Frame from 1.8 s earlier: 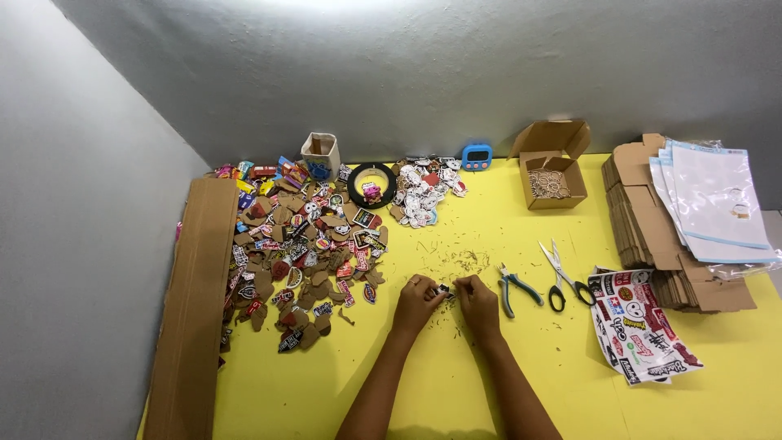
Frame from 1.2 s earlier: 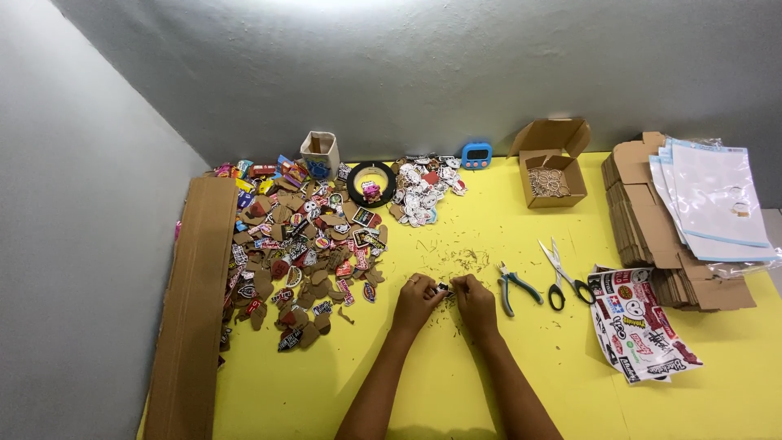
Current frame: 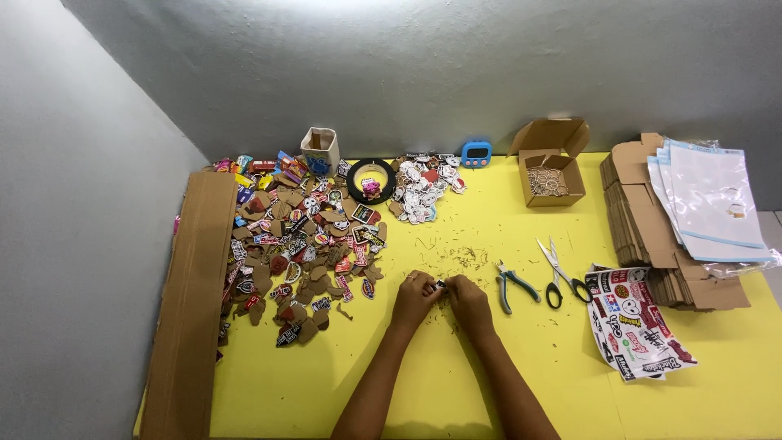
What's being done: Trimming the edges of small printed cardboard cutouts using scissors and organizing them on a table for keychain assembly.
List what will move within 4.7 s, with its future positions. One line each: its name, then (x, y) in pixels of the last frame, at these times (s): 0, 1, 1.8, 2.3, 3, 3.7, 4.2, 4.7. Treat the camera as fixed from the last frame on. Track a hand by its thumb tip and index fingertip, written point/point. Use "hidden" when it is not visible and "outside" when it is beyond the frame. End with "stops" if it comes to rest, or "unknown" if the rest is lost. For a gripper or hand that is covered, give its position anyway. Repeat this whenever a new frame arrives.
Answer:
left hand: (441, 291)/(432, 286) (441, 276)/(444, 273) (450, 282)/(451, 280) (452, 281)/(451, 280) stops
right hand: (447, 283)/(450, 287) (446, 289)/(448, 291) (456, 283)/(459, 282) (457, 283)/(459, 282) (460, 281)/(460, 282) (465, 280)/(464, 283) stops

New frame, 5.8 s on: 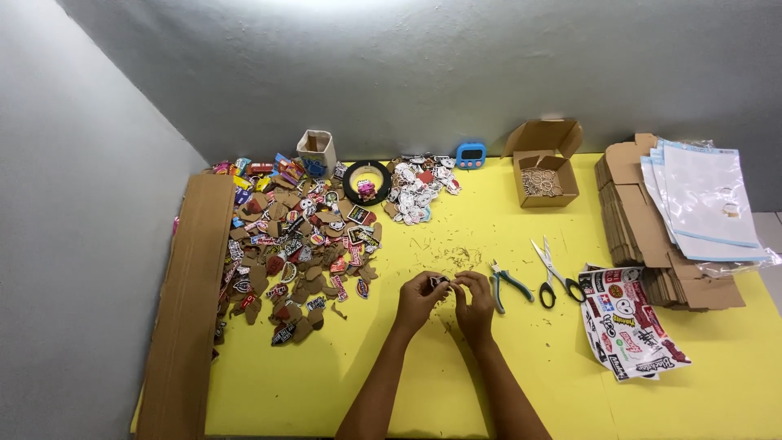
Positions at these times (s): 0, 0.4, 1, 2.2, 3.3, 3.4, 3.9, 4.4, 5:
right hand: (454, 281)/(453, 283) (454, 281)/(453, 284) (457, 284)/(455, 285) (466, 281)/(469, 270) (451, 281)/(455, 285) (454, 282)/(457, 285) (453, 283)/(457, 289) (452, 284)/(449, 285) (451, 283)/(450, 283)

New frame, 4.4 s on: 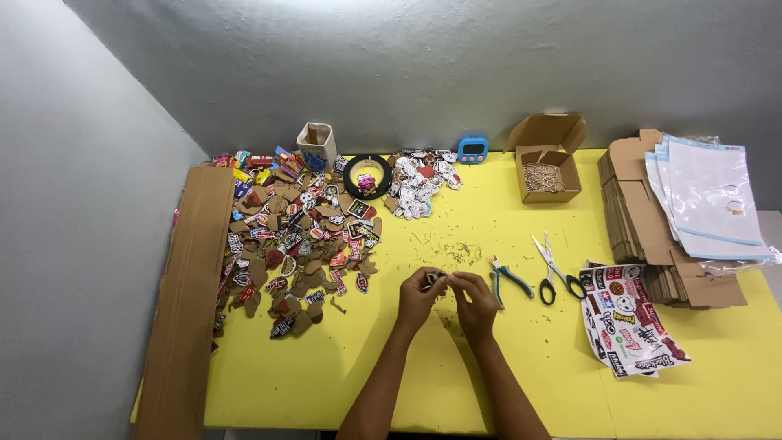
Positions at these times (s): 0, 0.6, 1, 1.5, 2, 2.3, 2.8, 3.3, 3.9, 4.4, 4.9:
small black-and-white printed cutout: (434, 279) (432, 278) (435, 279) (433, 281) (439, 276) (441, 277) (429, 270) (414, 279) stops
left hand: (444, 279)/(444, 275) (443, 278)/(444, 275) (444, 280)/(445, 276) (445, 283)/(444, 279) (449, 279)/(449, 275) (451, 281)/(449, 274) (435, 272)/(431, 262) (413, 269)/(407, 261) (429, 250)/(417, 231) (432, 238)/(418, 224) (429, 242)/(416, 227)
right hand: (451, 280)/(448, 280) (450, 278)/(449, 278) (453, 278)/(453, 279) (449, 281)/(449, 281) (458, 279)/(457, 281) (459, 277)/(459, 279) (478, 273)/(474, 270) (462, 282)/(461, 277) (534, 197)/(543, 191) (540, 182)/(538, 180) (554, 168)/(554, 169)

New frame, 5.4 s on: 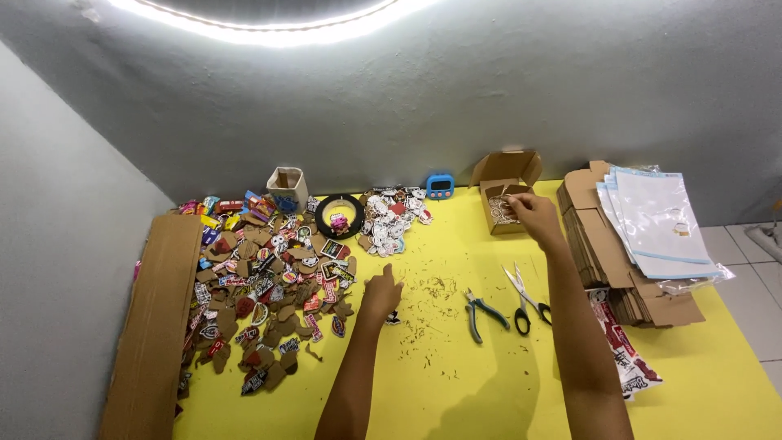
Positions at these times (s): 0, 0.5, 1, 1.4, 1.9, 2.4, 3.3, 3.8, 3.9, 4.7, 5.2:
teal-handled pliers: (479, 312) (479, 312) (479, 312) (479, 312) (479, 312) (479, 312) (475, 303) (468, 301) (458, 302) (440, 304) (438, 303)
metal key ring with chain: (505, 202) (440, 272) (430, 285) (428, 286) (425, 289) (426, 295) (412, 291) (405, 292) (408, 293) (415, 298) (412, 300)
left hand: (401, 285)/(388, 270) (435, 289)/(424, 276) (428, 288)/(425, 286) (426, 289)/(423, 286) (423, 287)/(424, 285) (425, 297)/(426, 294) (417, 294)/(406, 284) (408, 295)/(397, 285) (412, 296)/(401, 285) (411, 299)/(399, 288) (410, 301)/(394, 291)
right hand: (509, 201)/(506, 199) (451, 259)/(441, 262) (444, 272)/(435, 275) (445, 282)/(436, 282) (429, 295)/(427, 288) (429, 297)/(431, 296) (449, 302)/(467, 282) (464, 317)/(471, 311) (450, 313)/(456, 307) (424, 317)/(440, 300) (422, 319)/(435, 300)

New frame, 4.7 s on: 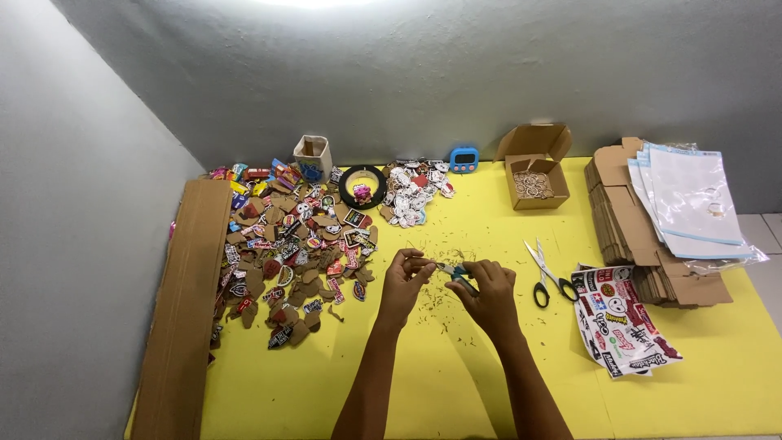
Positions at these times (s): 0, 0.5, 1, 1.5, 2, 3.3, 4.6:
small black-and-white printed cutout: hidden hidden hidden (412, 287) (414, 262) (426, 266) (413, 264)
left hand: (434, 266)/(422, 256) (433, 268)/(417, 258) (430, 269)/(414, 262) (419, 272)/(415, 263) (423, 266)/(419, 261) (433, 275)/(433, 265) (431, 266)/(432, 260)
right hand: (446, 283)/(462, 268) (443, 286)/(457, 269) (439, 290)/(456, 268) (453, 283)/(469, 266) (452, 285)/(463, 269) (459, 275)/(448, 295) (455, 265)/(444, 301)

